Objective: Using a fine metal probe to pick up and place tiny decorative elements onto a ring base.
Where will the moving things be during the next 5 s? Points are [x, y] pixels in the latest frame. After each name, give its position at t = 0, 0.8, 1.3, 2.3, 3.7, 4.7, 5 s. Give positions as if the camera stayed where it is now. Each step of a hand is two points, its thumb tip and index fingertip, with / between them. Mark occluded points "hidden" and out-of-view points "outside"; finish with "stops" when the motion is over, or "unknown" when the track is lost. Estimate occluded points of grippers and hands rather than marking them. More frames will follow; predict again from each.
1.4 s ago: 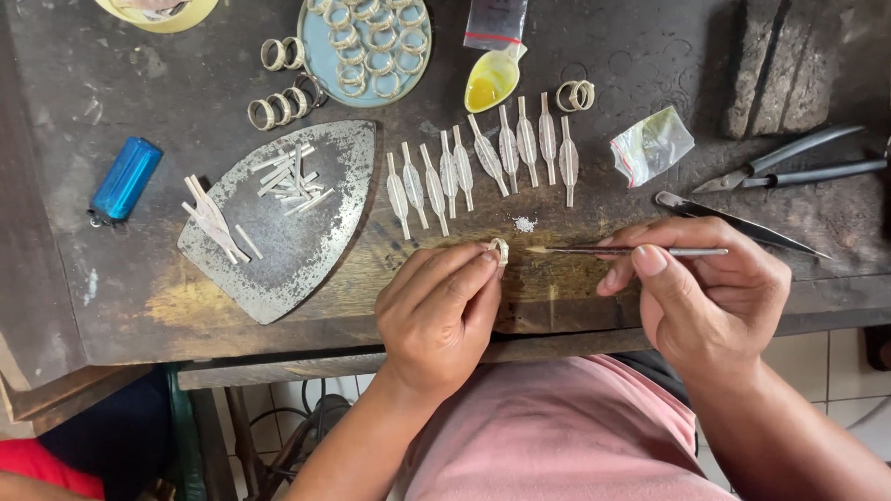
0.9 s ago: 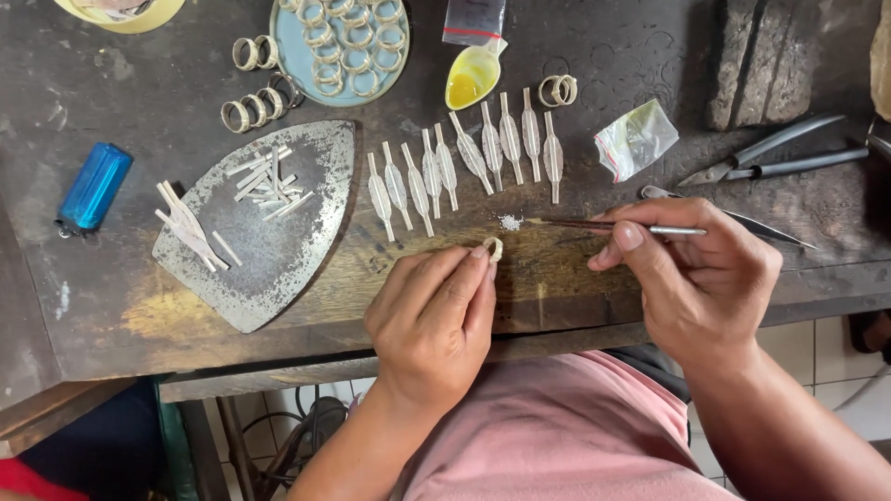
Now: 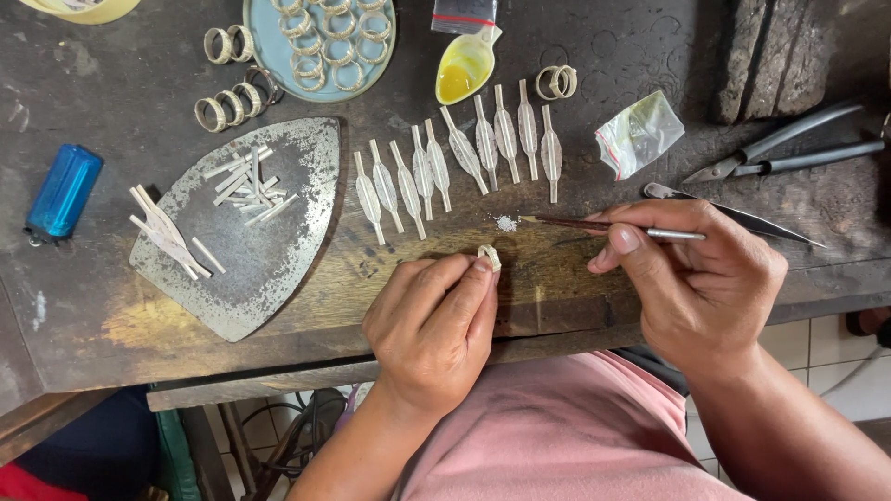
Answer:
thin brown and silver brush-like probe: [611, 227] [605, 228] [597, 231] [624, 242] [611, 244] stops
left hand: [489, 259]/[486, 268] [488, 258]/[490, 271] [487, 263]/[489, 275] [490, 269]/[491, 276] [490, 274]/[491, 277] stops
right hand: [616, 222]/[615, 217] [610, 227]/[609, 214] [598, 227]/[600, 219] [649, 241]/[637, 234] [628, 248]/[615, 230] [640, 251]/[618, 244] [638, 253]/[617, 242]

